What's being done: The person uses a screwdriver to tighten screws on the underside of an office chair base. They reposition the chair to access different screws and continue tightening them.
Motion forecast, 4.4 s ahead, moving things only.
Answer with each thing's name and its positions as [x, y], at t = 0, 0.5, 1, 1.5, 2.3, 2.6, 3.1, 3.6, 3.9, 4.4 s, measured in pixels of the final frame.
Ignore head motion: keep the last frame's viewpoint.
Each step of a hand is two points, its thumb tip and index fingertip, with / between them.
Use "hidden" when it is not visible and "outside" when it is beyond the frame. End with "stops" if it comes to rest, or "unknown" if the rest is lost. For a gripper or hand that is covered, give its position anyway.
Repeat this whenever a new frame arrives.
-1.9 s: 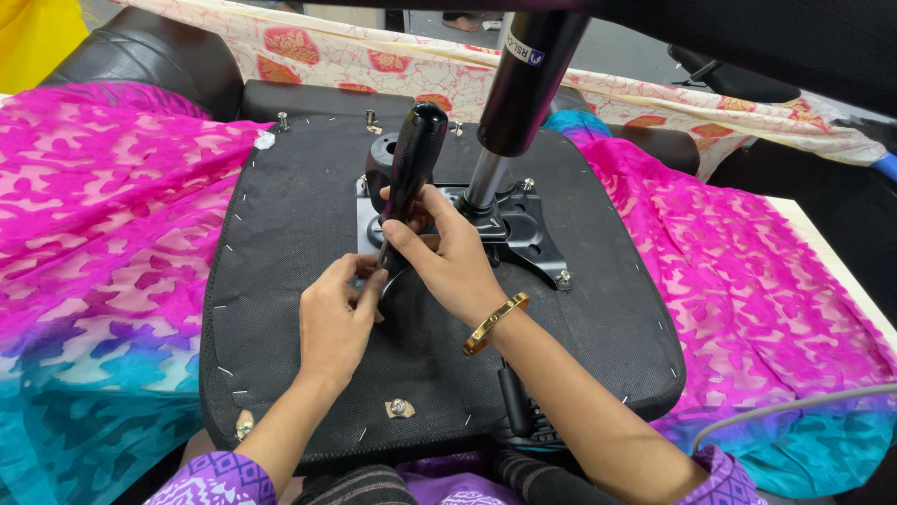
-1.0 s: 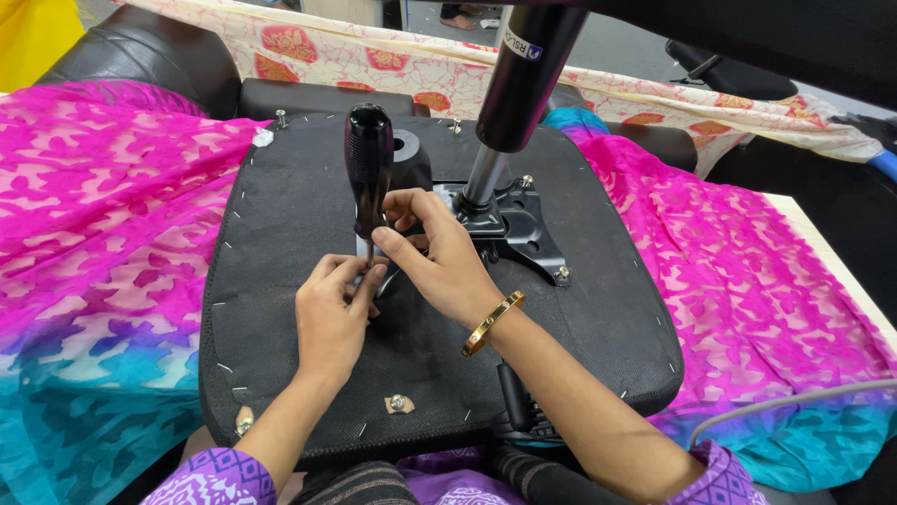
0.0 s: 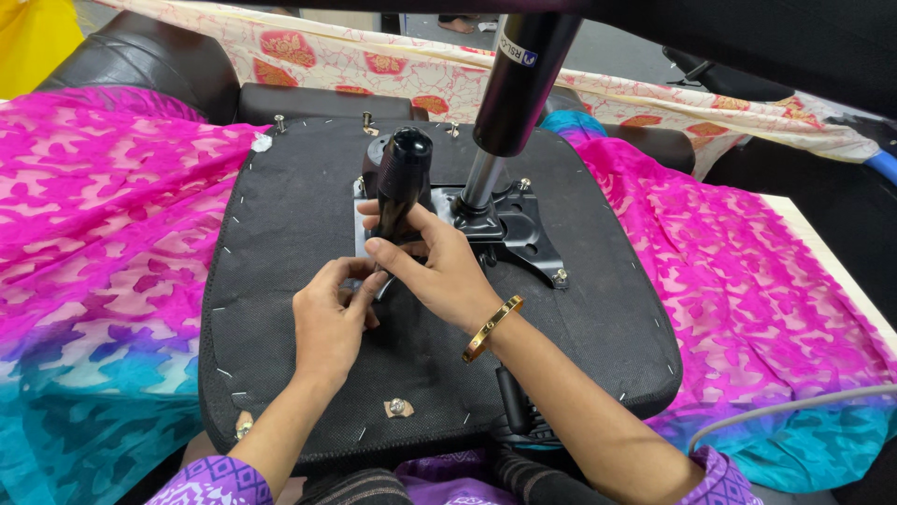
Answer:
black-handled screwdriver: [398, 194] [383, 193] [337, 185] [389, 203] [389, 203] [388, 194] [386, 196] [411, 214] [403, 207] [401, 199]
left hand: [384, 274]/[375, 272] [391, 277]/[372, 260] [362, 272]/[370, 248] [382, 277]/[370, 272] [381, 279]/[371, 283] [378, 276]/[381, 270] [382, 280]/[380, 273] [387, 279]/[372, 274] [378, 280]/[375, 262] [380, 279]/[374, 272]
right hand: [373, 246]/[366, 207] [374, 244]/[377, 217] [371, 246]/[361, 203] [363, 252]/[362, 226] [363, 253]/[368, 218] [383, 240]/[366, 200] [371, 254]/[364, 202] [370, 269]/[397, 228] [371, 254]/[364, 210] [371, 243]/[381, 217]

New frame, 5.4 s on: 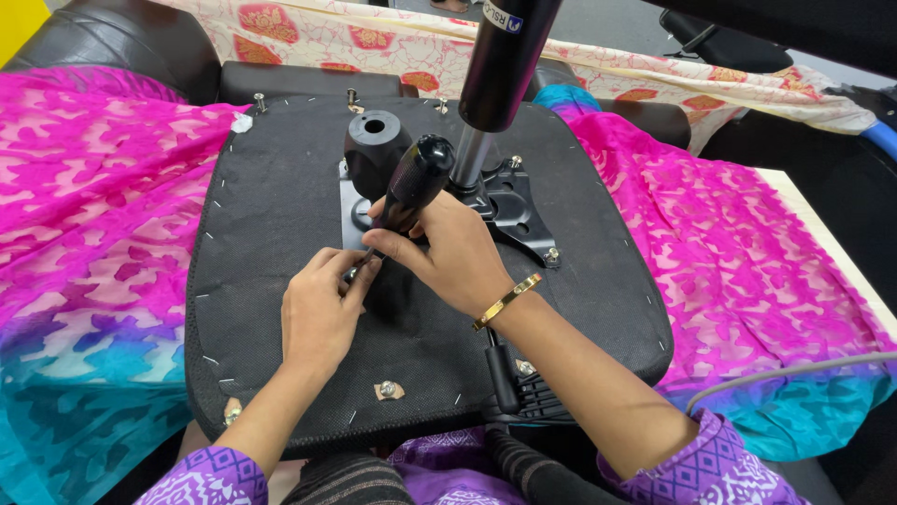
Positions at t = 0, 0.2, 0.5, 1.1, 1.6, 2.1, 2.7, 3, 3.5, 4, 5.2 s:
black-handled screwdriver: [409, 194] [415, 193] [404, 188] [404, 180] [378, 180] [395, 187] [378, 190] [377, 209] [416, 192] [397, 177] [404, 178]
right hand: [367, 242]/[379, 211] [369, 240]/[381, 213] [368, 232]/[371, 198] [367, 230]/[379, 201] [370, 225]/[358, 193] [362, 239]/[365, 195] [365, 241]/[380, 212] [353, 254]/[350, 197] [362, 242]/[380, 193] [373, 231]/[390, 179] [373, 224]/[388, 146]

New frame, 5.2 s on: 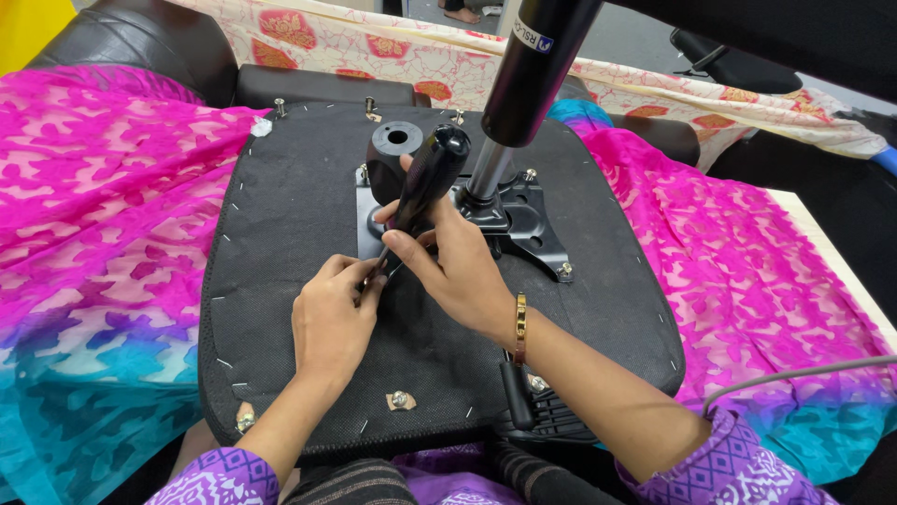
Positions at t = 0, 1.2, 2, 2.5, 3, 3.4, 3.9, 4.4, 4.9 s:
black-handled screwdriver: [422, 189] [397, 177] [395, 186] [399, 191] [424, 194] [403, 183] [406, 182] [390, 181] [416, 188]
right hand: [391, 235]/[408, 158] [392, 239]/[388, 189] [394, 237]/[389, 209] [388, 246]/[377, 199] [381, 245]/[402, 204] [390, 241]/[381, 196] [378, 241]/[396, 198] [377, 237]/[385, 199] [379, 240]/[387, 193]

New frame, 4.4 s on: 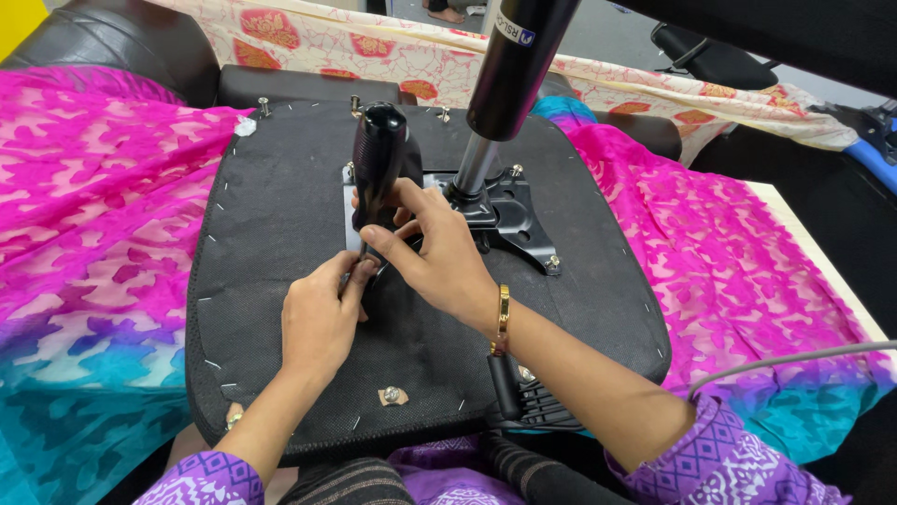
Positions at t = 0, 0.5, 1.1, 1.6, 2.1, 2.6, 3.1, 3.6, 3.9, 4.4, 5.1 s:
black-handled screwdriver: [376, 177] [402, 183] [382, 169] [354, 178] [342, 167] [372, 156] [338, 170] [359, 162] [367, 171] [350, 171] [362, 174]
right hand: [365, 232]/[371, 195] [367, 235]/[373, 188] [360, 199]/[401, 80] [346, 164]/[354, 82] [312, 161]/[315, 69] [336, 163]/[361, 75] [324, 169]/[318, 100] [316, 166]/[333, 92] [378, 145]/[355, 82] [318, 141]/[312, 81] [352, 122]/[341, 61]

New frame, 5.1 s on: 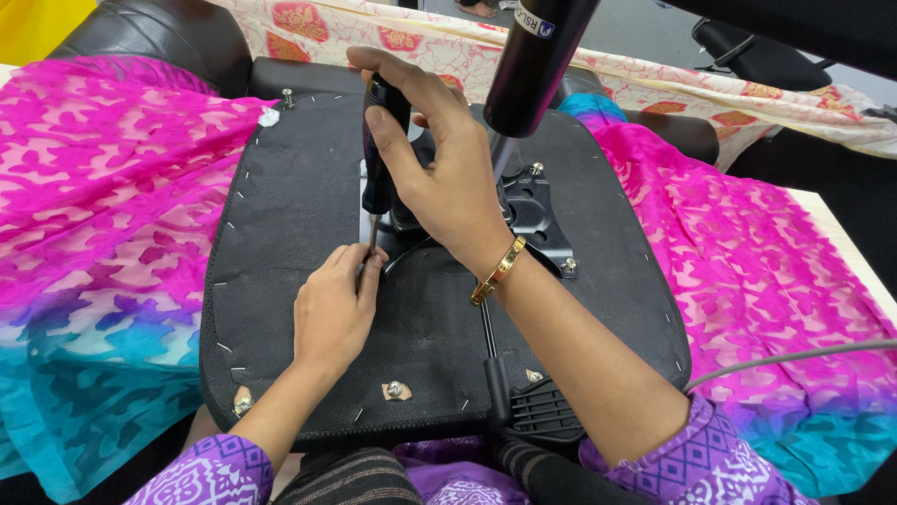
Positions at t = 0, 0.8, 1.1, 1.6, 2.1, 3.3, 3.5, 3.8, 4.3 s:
black-handled screwdriver: [380, 171] [385, 175] [382, 168] [377, 173] [375, 177] [376, 183] [367, 184] [375, 180] [378, 181]
right hand: [370, 120]/[362, 59] [372, 124]/[375, 70] [378, 126]/[369, 61] [358, 128]/[353, 63] [376, 130]/[354, 74] [374, 154]/[357, 72] [350, 156]/[334, 70] [348, 140]/[352, 78] [354, 137]/[366, 84]

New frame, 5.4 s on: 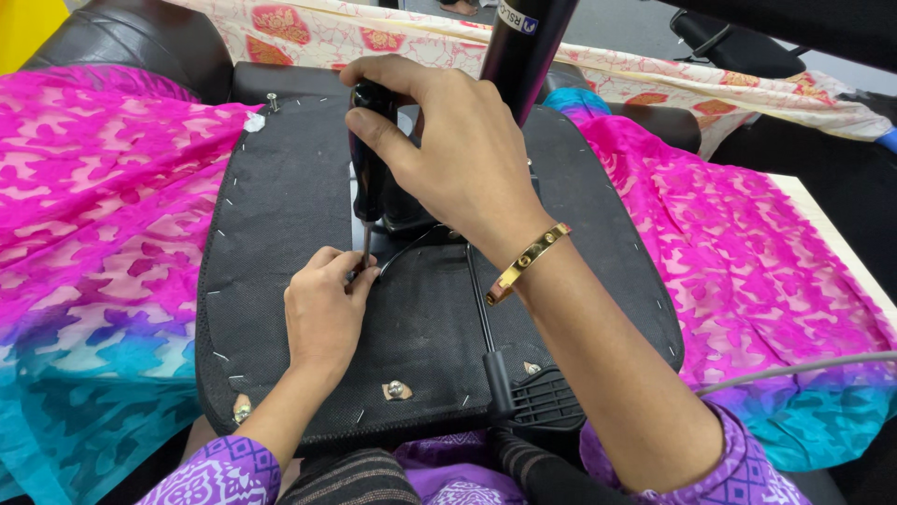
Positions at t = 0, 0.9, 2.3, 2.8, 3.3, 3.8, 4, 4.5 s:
black-handled screwdriver: [369, 171] [354, 188] [608, 180] [600, 283] [538, 281] [536, 286] stops
left hand: [373, 269]/[365, 263] [374, 270]/[364, 270] [366, 276]/[364, 272] [405, 300]/[386, 253] [416, 322]/[394, 283] [407, 374]/[400, 341] [405, 368]/[397, 344] [441, 316]/[442, 293]
right hand: [356, 120]/[351, 79] [332, 150]/[319, 101] [644, 134]/[694, 122] [657, 270]/[672, 269] [579, 291]/[596, 281] [567, 306]/[582, 282] stops

